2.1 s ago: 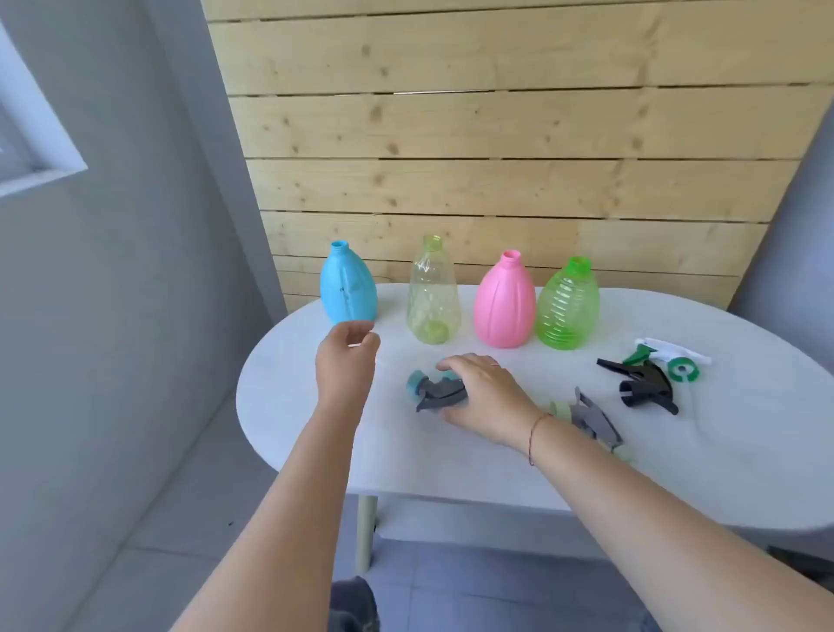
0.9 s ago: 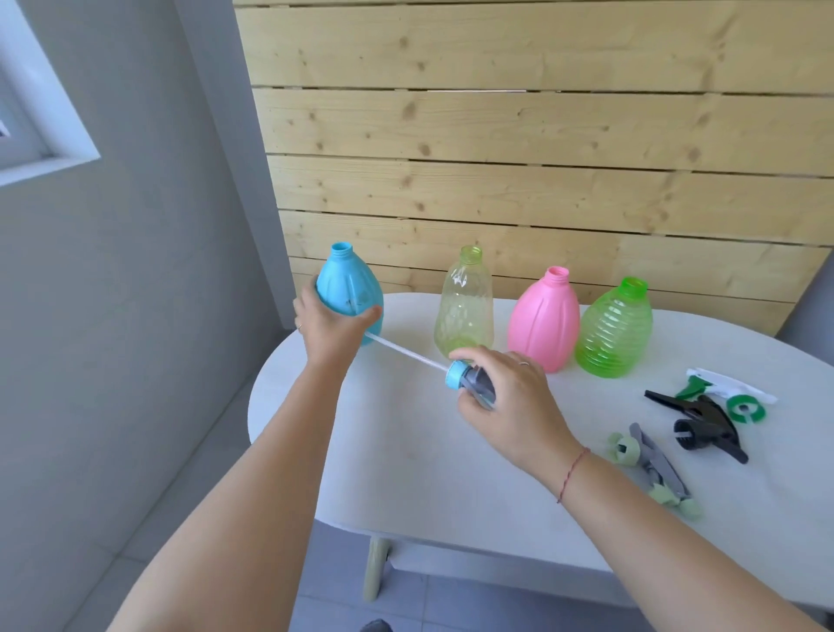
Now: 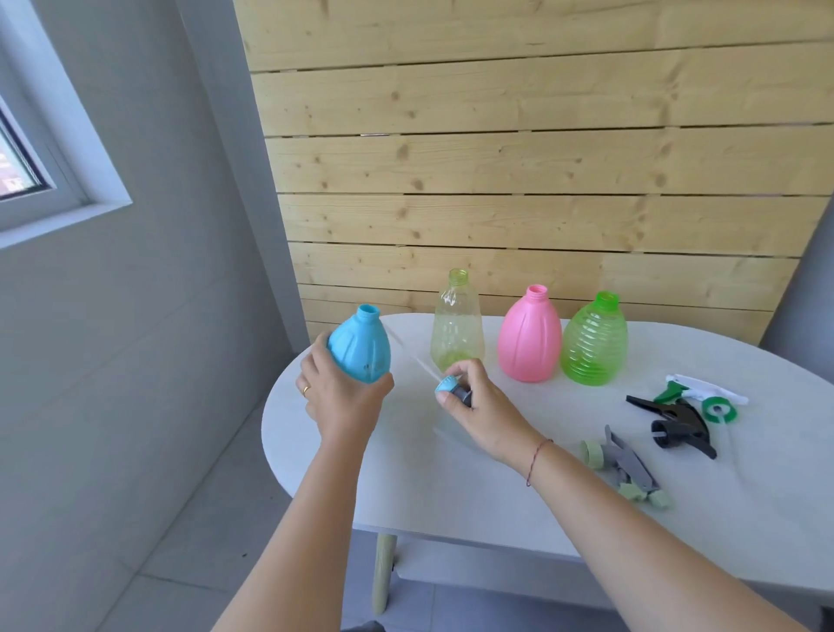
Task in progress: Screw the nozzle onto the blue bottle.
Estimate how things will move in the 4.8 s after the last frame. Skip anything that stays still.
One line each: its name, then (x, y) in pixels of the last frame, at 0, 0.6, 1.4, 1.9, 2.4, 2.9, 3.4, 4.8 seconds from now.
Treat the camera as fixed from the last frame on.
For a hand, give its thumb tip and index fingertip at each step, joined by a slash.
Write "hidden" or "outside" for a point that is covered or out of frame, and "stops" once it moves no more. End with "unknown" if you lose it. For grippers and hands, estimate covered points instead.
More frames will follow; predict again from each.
blue bottle: (360, 348) (425, 358) (502, 372) (506, 367) (485, 377) (499, 374) (496, 359) (523, 373)
grey and blue spray nozzle: (457, 391) (665, 310) (590, 338) (598, 377) (571, 365) (581, 336) (582, 327) (542, 289)
left hand: (385, 375)/(330, 334) (436, 399)/(404, 327) (497, 414)/(486, 329) (496, 407)/(493, 323) (487, 421)/(472, 336) (493, 417)/(484, 332) (484, 396)/(475, 320) (566, 416)/(499, 330)
right hand: (437, 391)/(446, 376) (637, 306)/(621, 300) (555, 354)/(556, 343) (558, 343)/(573, 368) (610, 368)/(567, 322) (574, 327)/(567, 324) (560, 331)/(557, 351) (521, 314)/(546, 302)

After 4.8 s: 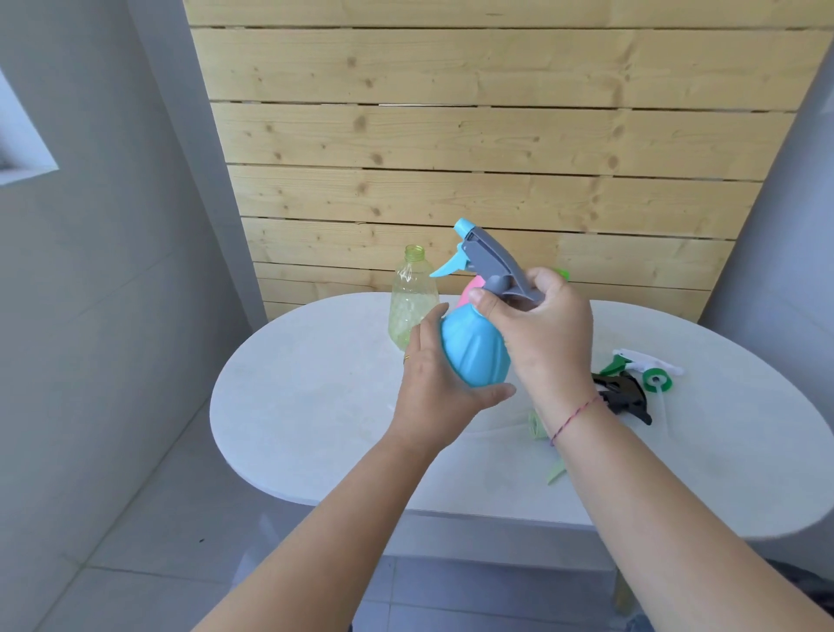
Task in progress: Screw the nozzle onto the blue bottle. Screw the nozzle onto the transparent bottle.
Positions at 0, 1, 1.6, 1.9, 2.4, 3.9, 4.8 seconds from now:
blue bottle: (473, 347) (328, 308) stops
transparent yellowish bottle: (412, 297) (412, 297) (412, 297) (412, 297) (412, 297) (439, 318) (446, 340)
grey and blue spray nozzle: (490, 262) (319, 238) stops
grey and pale green spray nozzle: (542, 431) (542, 431) (542, 431) (542, 431) (573, 436) (629, 271) (680, 213)
left hand: (513, 387)/(451, 305) (348, 333)/(328, 293) (338, 334)/(295, 292) (420, 352)/(424, 333) (561, 438)/(547, 405) (452, 351)/(420, 297) (440, 374)/(422, 307)
right hand: (469, 287)/(495, 275) (324, 336)/(355, 302) (339, 361)/(356, 336) (493, 372)/(481, 363) (572, 387)/(558, 375) (639, 268)/(627, 287) (707, 202)/(689, 222)

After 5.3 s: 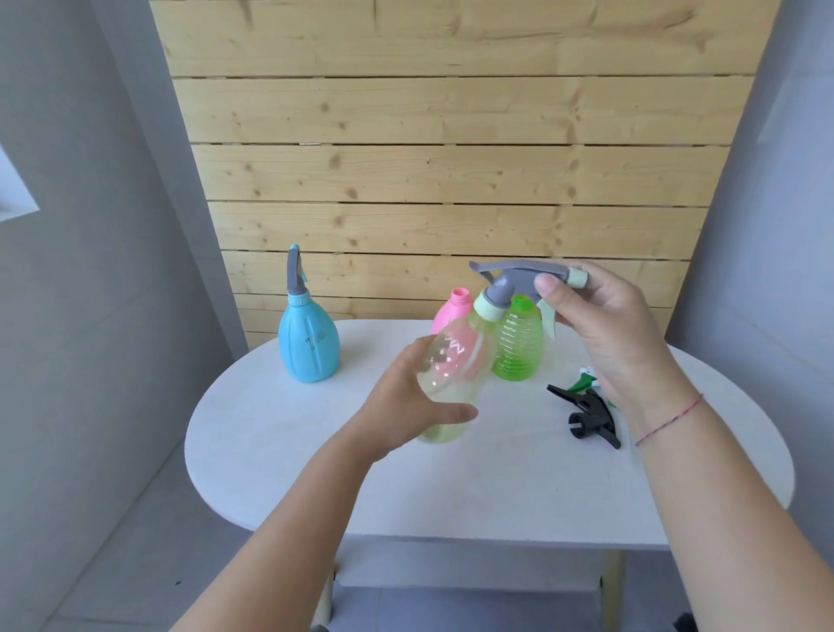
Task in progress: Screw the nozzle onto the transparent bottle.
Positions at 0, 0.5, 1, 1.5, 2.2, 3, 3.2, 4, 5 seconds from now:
transparent yellowish bottle: (456, 371) (478, 420) (482, 423) (487, 426) (483, 428) (484, 372) (494, 369) (501, 402) (505, 378)
grey and pale green spray nozzle: (524, 279) (524, 269) (519, 270) (529, 265) (532, 263) (543, 298) (545, 285) (552, 278) (552, 271)
left hand: (476, 410)/(454, 341) (490, 444)/(507, 397) (492, 448)/(507, 399) (498, 430)/(527, 410) (490, 413)/(537, 409) (499, 408)/(450, 347) (528, 408)/(471, 347) (524, 438)/(513, 384) (541, 425)/(493, 369)
right hand: (534, 274)/(528, 274) (490, 325)/(474, 318) (500, 297)/(471, 294) (514, 289)/(470, 305) (520, 283)/(472, 300) (499, 309)/(494, 324) (505, 303)/(503, 313) (524, 304)/(504, 304) (513, 289)/(498, 305)

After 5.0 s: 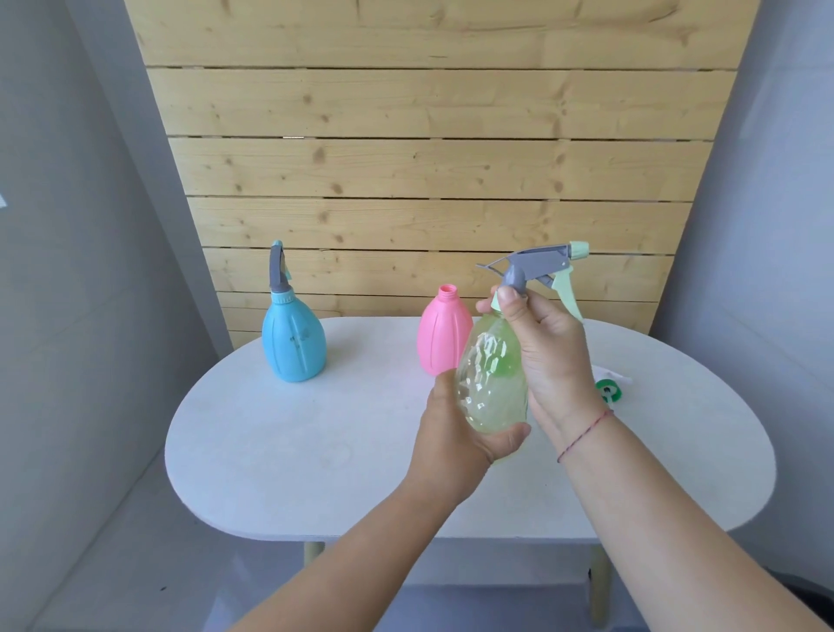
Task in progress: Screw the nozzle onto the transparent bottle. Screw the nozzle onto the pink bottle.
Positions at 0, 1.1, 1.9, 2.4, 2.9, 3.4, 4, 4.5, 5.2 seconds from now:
transparent yellowish bottle: (493, 375) (357, 329) stops
pink bottle: (443, 334) (443, 334) (443, 334) (443, 334) (443, 334) (443, 334) (443, 330) (426, 374) (435, 368)
grey and pale green spray nozzle: (538, 266) (349, 256) stops
black spray nozzle: (571, 415) (571, 415) (571, 415) (571, 415) (556, 377) (563, 348) (560, 333) (562, 198) (495, 244)
left hand: (529, 422)/(481, 366) (376, 355)/(354, 337) (375, 365)/(333, 346) (549, 431)/(539, 408) (527, 395)/(535, 400) (497, 355)/(459, 331) (468, 361)/(419, 321) (450, 416)/(407, 353) (458, 406)/(410, 344)
right hand: (499, 285)/(485, 301) (357, 336)/(380, 322) (389, 365)/(384, 375) (600, 393)/(598, 401) (587, 363)/(590, 382) (540, 356)/(543, 362) (537, 346)/(546, 347) (532, 229)/(550, 222) (474, 282)/(487, 266)

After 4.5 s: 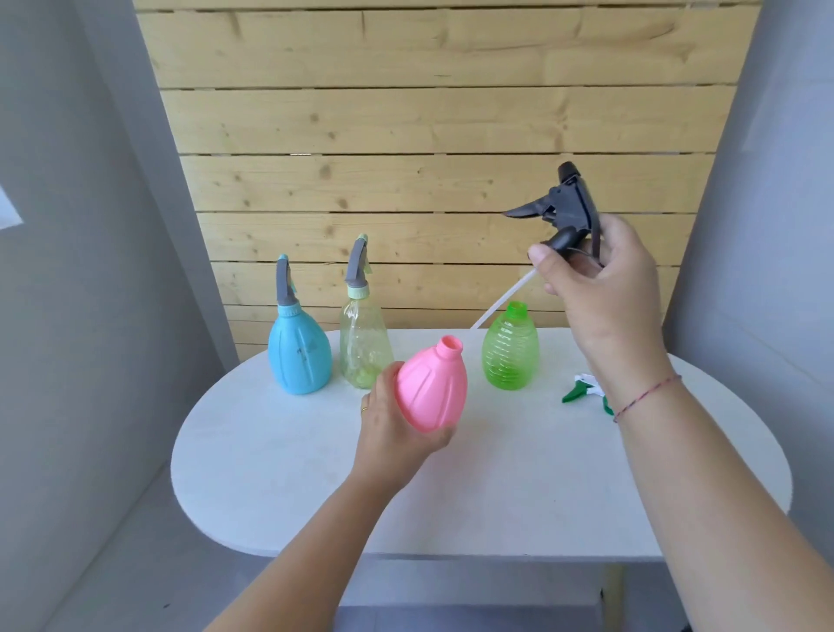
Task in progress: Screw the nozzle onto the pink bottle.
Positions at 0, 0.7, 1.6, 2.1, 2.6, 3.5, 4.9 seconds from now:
pink bottle: (431, 387) (441, 380) (464, 435) (484, 403) (491, 392) (480, 376) (486, 384)
black spray nozzle: (566, 211) (500, 257) (488, 308) (496, 295) (529, 293) (532, 292) (507, 285)
left hand: (456, 429)/(413, 366) (464, 420)/(415, 356) (461, 468)/(478, 400) (496, 422)/(486, 375) (512, 409)/(476, 365) (511, 425)/(447, 357) (528, 417)/(469, 353)
right hand: (536, 242)/(554, 235) (479, 295)/(492, 279) (491, 355)/(476, 337) (490, 305)/(473, 321) (503, 316)/(499, 313) (499, 316)/(499, 307) (489, 314)/(488, 301)

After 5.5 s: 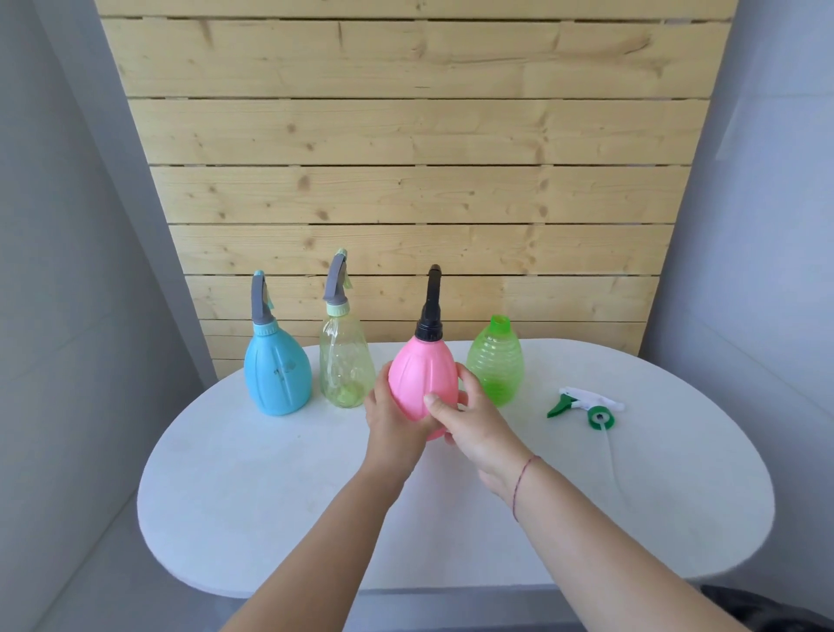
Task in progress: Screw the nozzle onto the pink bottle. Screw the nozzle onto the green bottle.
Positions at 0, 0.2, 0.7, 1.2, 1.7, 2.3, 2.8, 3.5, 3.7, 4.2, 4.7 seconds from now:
pink bottle: (424, 379) (418, 360) stops
green ribbed bottle: (495, 361) (495, 361) (495, 361) (495, 361) (495, 361) (497, 356) (502, 378) (464, 415) (470, 408) (480, 407) (484, 438)
black spray nozzle: (431, 305) (420, 293) stops
white and green spray nozzle: (588, 403) (588, 403) (588, 403) (588, 403) (582, 402) (596, 399) (625, 260) (566, 223) (525, 269) (511, 323) (529, 354)
left hand: (451, 411)/(401, 360) (441, 391)/(401, 345) (435, 385)/(395, 347) (443, 398)/(396, 380) (496, 434)/(484, 398) (539, 379)/(468, 341) (529, 413)/(482, 368) (478, 456)/(436, 385) (488, 450)/(442, 379) (504, 453)/(464, 376) (497, 480)/(475, 397)
right hand: (424, 392)/(446, 360) (415, 371)/(441, 341) (415, 364)/(442, 338) (425, 379)/(428, 377) (600, 399)/(631, 421) (605, 401)/(606, 407) (613, 281)/(618, 299) (549, 257)/(549, 273) (511, 303)/(509, 310) (501, 364)/(495, 346) (521, 396)/(513, 376)

